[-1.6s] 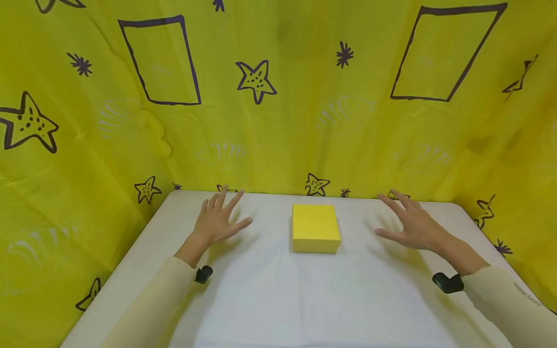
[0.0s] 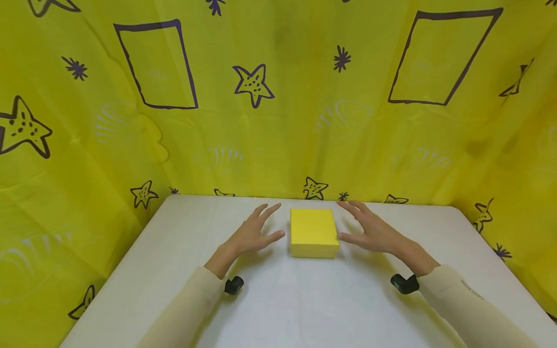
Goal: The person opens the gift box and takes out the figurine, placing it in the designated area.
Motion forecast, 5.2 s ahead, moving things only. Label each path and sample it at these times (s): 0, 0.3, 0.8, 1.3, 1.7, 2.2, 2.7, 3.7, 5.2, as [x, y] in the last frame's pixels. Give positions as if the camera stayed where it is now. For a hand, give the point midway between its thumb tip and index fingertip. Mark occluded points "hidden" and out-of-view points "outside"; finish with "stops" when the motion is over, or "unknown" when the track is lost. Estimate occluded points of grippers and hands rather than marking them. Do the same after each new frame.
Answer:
yellow gift box lid: [314, 228] [314, 228] [314, 228] [314, 228] [314, 228] [314, 227] [315, 226] [315, 218] [312, 196]
left hand: [286, 219] [291, 220] [296, 222] [298, 223] [298, 222] [299, 221] [299, 220] [300, 212] [296, 188]
right hand: [343, 220] [336, 221] [335, 221] [337, 224] [336, 224] [337, 224] [337, 223] [340, 215] [340, 191]

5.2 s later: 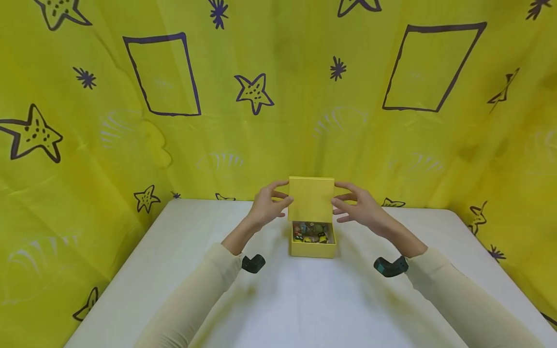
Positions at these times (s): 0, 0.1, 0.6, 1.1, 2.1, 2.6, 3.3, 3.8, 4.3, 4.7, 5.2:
yellow gift box lid: [311, 199] [310, 198] [307, 197] [307, 193] [311, 202] [305, 205] [287, 207] [265, 209] [245, 211] [233, 219] [227, 231]
left hand: [295, 191] [294, 189] [290, 181] [290, 187] [291, 206] [287, 209] [267, 213] [246, 214] [226, 217] [215, 225] [209, 235]
right hand: [337, 193] [337, 192] [335, 187] [333, 191] [339, 207] [333, 210] [313, 212] [290, 211] [269, 214] [256, 222] [249, 233]

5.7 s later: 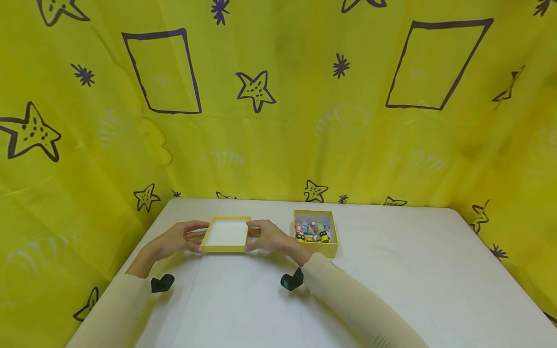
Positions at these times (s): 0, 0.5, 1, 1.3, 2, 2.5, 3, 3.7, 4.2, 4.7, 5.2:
left hand: [210, 238] [210, 240] [211, 240] [211, 240] [209, 230] [211, 220] [216, 214] [232, 209] [247, 206] [268, 207] [284, 212]
right hand: [248, 237] [248, 239] [248, 240] [249, 239] [247, 233] [248, 227] [256, 225] [279, 218] [296, 215] [312, 214] [319, 216]

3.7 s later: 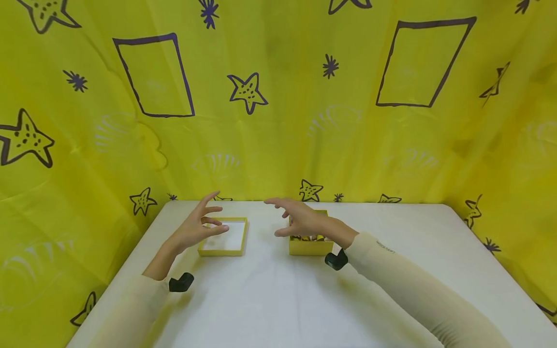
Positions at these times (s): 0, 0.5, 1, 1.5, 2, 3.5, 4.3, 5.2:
small gray-white figurine: [309, 225] [309, 225] [309, 225] [309, 225] [309, 225] [310, 223] [309, 221] [312, 212]
left hand: [227, 210] [242, 207] [262, 208] [278, 212] [290, 219] [297, 228] stops
right hand: [274, 218] [290, 215] [306, 213] [313, 215] [314, 217] [310, 225] [310, 226] [314, 220]

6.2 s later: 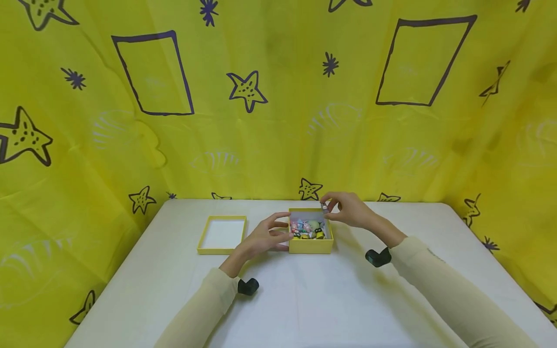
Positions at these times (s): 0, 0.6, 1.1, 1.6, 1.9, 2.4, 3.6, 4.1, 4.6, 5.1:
small gray-white figurine: [325, 206] [337, 207] [352, 209] [361, 211] [364, 214] [369, 216] stops
right hand: [326, 211] [341, 211] [355, 212] [365, 215] [368, 217] [372, 219] stops

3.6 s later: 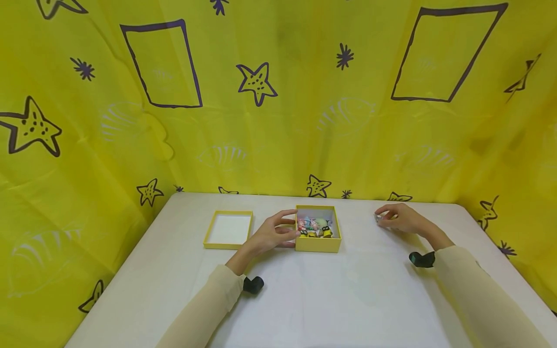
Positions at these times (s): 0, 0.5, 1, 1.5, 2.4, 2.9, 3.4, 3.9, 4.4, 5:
right hand: [382, 221] [381, 220] [384, 221] [384, 220] [380, 213] [372, 209] [354, 206] [333, 209] [321, 212] [311, 219]

